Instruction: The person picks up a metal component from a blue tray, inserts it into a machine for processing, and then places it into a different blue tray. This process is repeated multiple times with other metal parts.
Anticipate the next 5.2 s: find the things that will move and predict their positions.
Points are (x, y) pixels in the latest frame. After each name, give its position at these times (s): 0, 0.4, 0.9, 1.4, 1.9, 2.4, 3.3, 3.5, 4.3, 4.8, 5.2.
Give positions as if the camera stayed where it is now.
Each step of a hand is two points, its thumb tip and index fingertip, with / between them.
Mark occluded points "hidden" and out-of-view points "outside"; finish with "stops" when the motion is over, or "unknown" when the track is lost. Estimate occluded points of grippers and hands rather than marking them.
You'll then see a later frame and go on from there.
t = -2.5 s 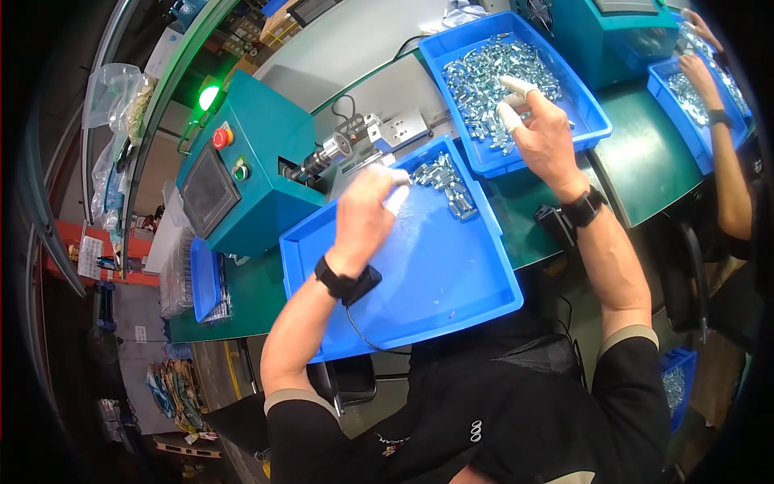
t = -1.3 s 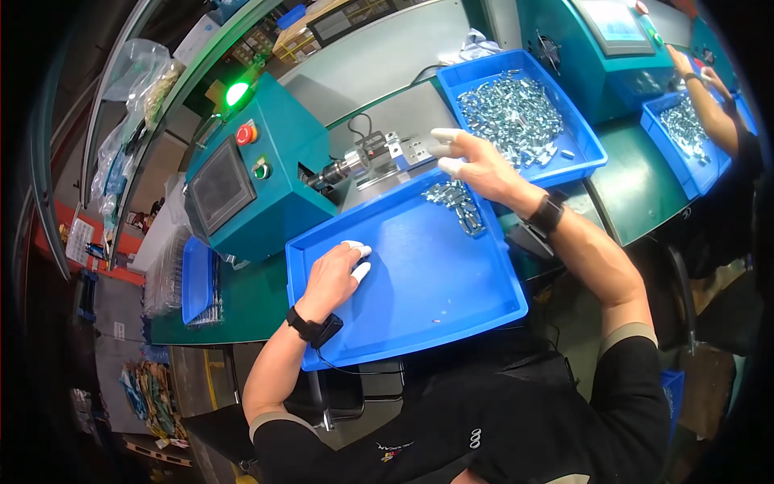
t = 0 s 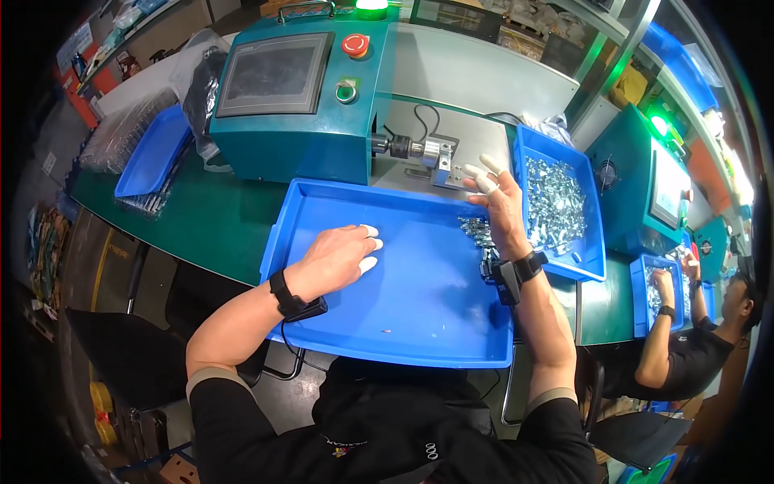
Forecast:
small silver metal part: hidden hidden hidden hidden (467, 268) (470, 196) (454, 153) (457, 153) (458, 157) hidden hidden
sliding metal fixture block: (447, 166) (470, 172) (467, 175) (467, 175) (467, 175) (467, 175) (467, 175) (467, 175) (467, 175) (464, 171) (447, 168)
left hand: (371, 261)/(377, 246) (372, 260)/(376, 245) (370, 260)/(375, 245) (370, 255)/(378, 243) (457, 275)/(471, 267) (466, 210)/(472, 204) (449, 150)/(454, 148) (449, 148)/(456, 148) (442, 158)/(456, 157) (321, 224)/(329, 213) (263, 213)/(273, 206)
right hand: (479, 175)/(480, 158) (484, 174)/(491, 158) (457, 153)/(477, 130) (555, 186)/(571, 170) (555, 194)/(569, 181) (548, 204)/(557, 187) (549, 203)/(552, 189) (549, 202)/(551, 190) (545, 201)/(549, 191) (481, 187)/(483, 160) (463, 180)/(463, 155)

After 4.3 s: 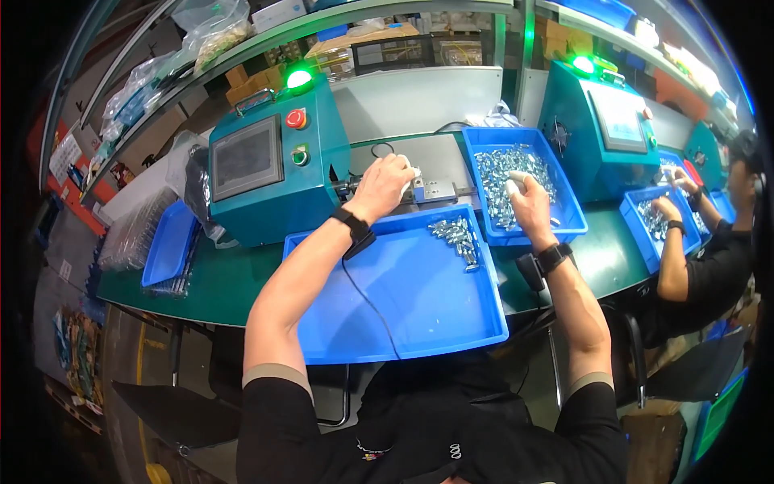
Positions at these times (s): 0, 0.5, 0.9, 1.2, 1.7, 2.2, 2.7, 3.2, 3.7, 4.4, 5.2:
small silver metal part: hidden hidden hidden hidden hidden hidden hidden hidden (468, 270) (429, 218) (405, 176)
sliding metal fixture block: (428, 190) (421, 186) (405, 189) (404, 189) (407, 191) (425, 186) stops
left hand: (399, 183)/(410, 177) (318, 267)/(323, 256) (271, 271)/(278, 263) (267, 281)/(272, 273) (265, 281)/(270, 274) (266, 279)/(272, 272) (263, 277)/(268, 269) (257, 262)/(263, 255) (456, 279)/(467, 268) (429, 230)/(433, 220) (395, 178)/(404, 172)
right hand: (505, 184)/(508, 174) (435, 193)/(435, 170) (416, 193)/(416, 174) (418, 194)/(419, 176) (429, 192)/(433, 175) (434, 184)/(440, 169) (414, 173)/(420, 162) (505, 174)/(521, 152) (504, 191)/(514, 171) (501, 195)/(507, 177) (502, 193)/(506, 180)

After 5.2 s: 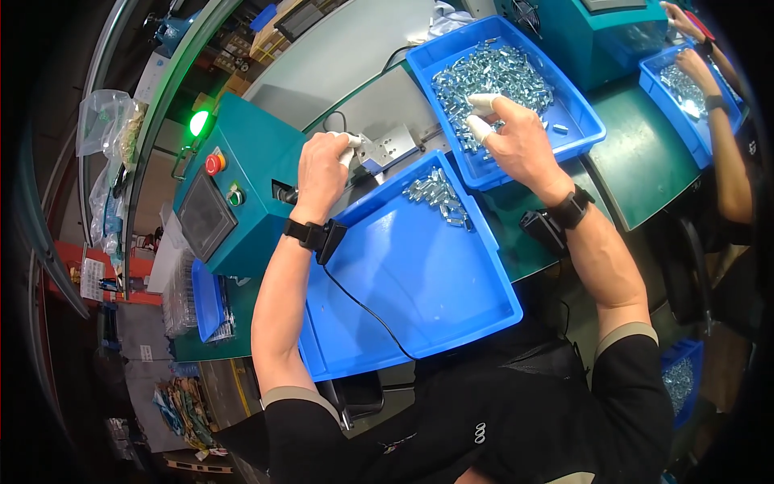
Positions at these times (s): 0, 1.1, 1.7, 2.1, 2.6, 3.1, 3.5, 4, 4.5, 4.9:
small silver metal part: (357, 146) hidden hidden hidden (365, 123) hidden hidden hidden hidden hidden
small silver metal part: hidden hidden hidden hidden hidden (454, 223) (397, 183) (363, 142) (355, 148) hidden
sliding metal fixture block: (382, 151) (355, 164) (366, 160) (384, 151) stops
left hand: (348, 154)/(353, 143) (350, 293)/(349, 278) (343, 316)/(342, 301) (346, 317)/(345, 301) (363, 312)/(366, 294) (447, 237)/(455, 220) (399, 197)/(397, 185) (351, 149)/(356, 142) (347, 164)/(356, 152) (383, 276)/(389, 257)
right hand: (473, 121)/(473, 102) (363, 163)/(358, 142) (361, 147)/(362, 134) (356, 139)/(365, 118) (367, 126)/(370, 89) (485, 106)/(502, 59) (489, 125)/(500, 78) (486, 129)/(496, 81) (487, 128)/(492, 85) (406, 157)/(395, 124)

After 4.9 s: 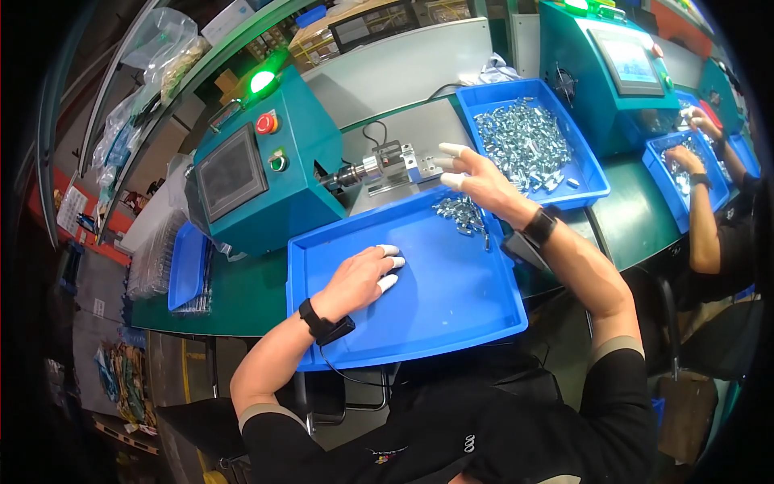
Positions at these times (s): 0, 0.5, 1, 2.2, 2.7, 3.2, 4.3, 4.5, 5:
small silver metal part: hidden hidden hidden hidden hidden (448, 258) (406, 153) stops
sliding metal fixture block: (418, 165) (408, 168) (400, 171) hidden (425, 167) stops
left hand: (393, 280)/(403, 263) (398, 281)/(405, 263) (399, 282)/(406, 265) (401, 282)/(405, 263) (434, 260)/(442, 243) (451, 263)/(455, 250) (399, 155)/(405, 150) stops
right hand: (446, 175)/(441, 145) (417, 175)/(413, 153) (411, 180)/(408, 159) (405, 154)/(415, 128) (515, 137)/(529, 111) (523, 152)/(532, 125) (519, 158)/(521, 137) stops

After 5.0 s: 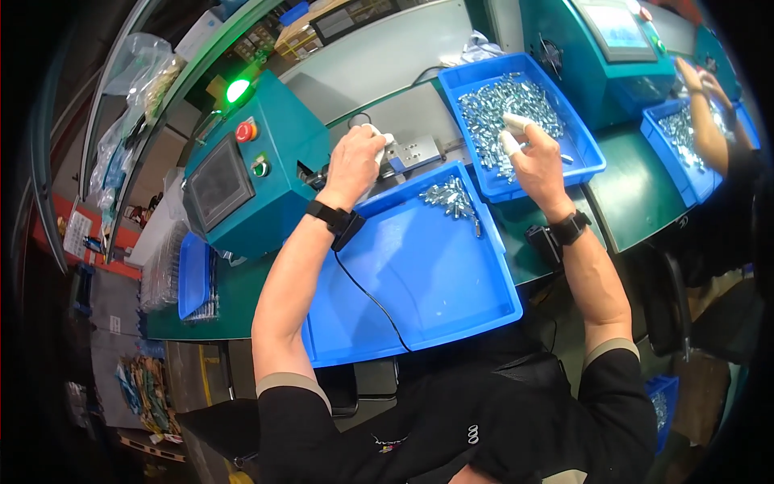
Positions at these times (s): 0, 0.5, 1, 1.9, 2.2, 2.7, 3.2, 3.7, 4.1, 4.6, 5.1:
small silver metal part: (385, 145) hidden hidden hidden hidden hidden (394, 139) (465, 116) hidden hidden hidden
small silver metal part: hidden hidden hidden hidden hidden hidden hidden hidden hidden (460, 236) (392, 146)
sliding metal fixture block: (408, 155) (408, 155) (400, 154) (384, 162) (383, 161) (386, 160) (407, 154) stops
left hand: (377, 150)/(386, 143) (387, 147)/(393, 143) (369, 236)/(371, 221) (330, 290)/(331, 277) (325, 298)/(327, 284) (329, 303)/(330, 291) (328, 316)/(329, 303) (363, 306)/(369, 293) (458, 242)/(462, 228) (462, 247)/(463, 236) (388, 148)/(389, 139)
right hand: (504, 134)/(505, 115) (502, 140)/(502, 124) (416, 164)/(412, 133) (400, 164)/(400, 139) (401, 164)/(400, 139) (403, 161)/(403, 137) (391, 142)/(403, 111) (462, 118)/(471, 89) (510, 109)/(524, 87) (518, 118)/(528, 94) (514, 126)/(523, 99)

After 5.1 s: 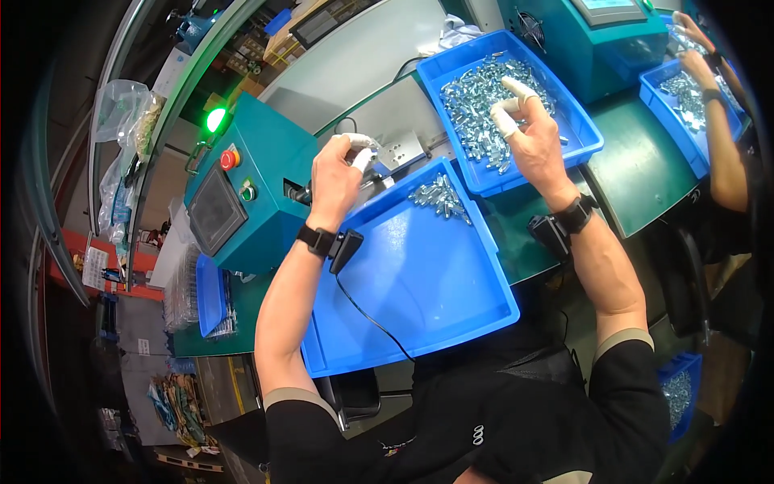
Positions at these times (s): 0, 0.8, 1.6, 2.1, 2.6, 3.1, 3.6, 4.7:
sliding metal fixture block: (392, 156) (392, 156) (381, 160) (368, 167) (370, 166) (373, 165) hidden (392, 156)
left hand: (370, 153)/(369, 144) (354, 158)/(362, 147) (383, 268)/(381, 251) (385, 272)/(383, 253) (384, 273)/(383, 254) (386, 272)/(383, 253) (386, 271)/(383, 250) (454, 215)/(456, 207)
right hand: (496, 112)/(502, 81) (493, 112)/(498, 82) (388, 164)/(383, 136) (373, 166)/(373, 145) (381, 161)/(380, 138) (380, 165)/(379, 140) (364, 146)/(373, 113) (488, 106)/(489, 80)

